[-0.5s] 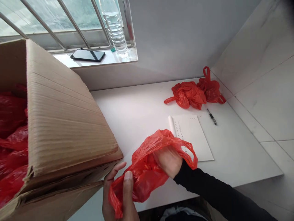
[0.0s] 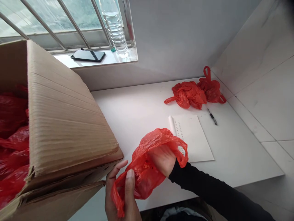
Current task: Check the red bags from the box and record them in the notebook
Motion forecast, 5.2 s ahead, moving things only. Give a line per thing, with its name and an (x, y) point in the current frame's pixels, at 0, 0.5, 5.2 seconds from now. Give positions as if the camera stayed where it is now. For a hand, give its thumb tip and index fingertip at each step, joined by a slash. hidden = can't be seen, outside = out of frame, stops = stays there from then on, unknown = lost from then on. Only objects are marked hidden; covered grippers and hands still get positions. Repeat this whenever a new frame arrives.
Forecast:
red plastic bag: (148, 165) (150, 165) (156, 189)
left hand: (130, 169)/(124, 163) (129, 169)/(124, 164) (164, 199)/(159, 203)

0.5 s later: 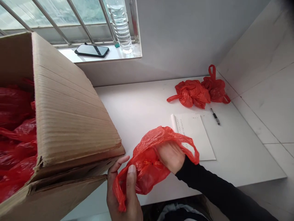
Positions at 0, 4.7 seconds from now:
red plastic bag: (152, 161) (158, 185)
left hand: (132, 165)/(126, 159) (167, 194)/(161, 197)

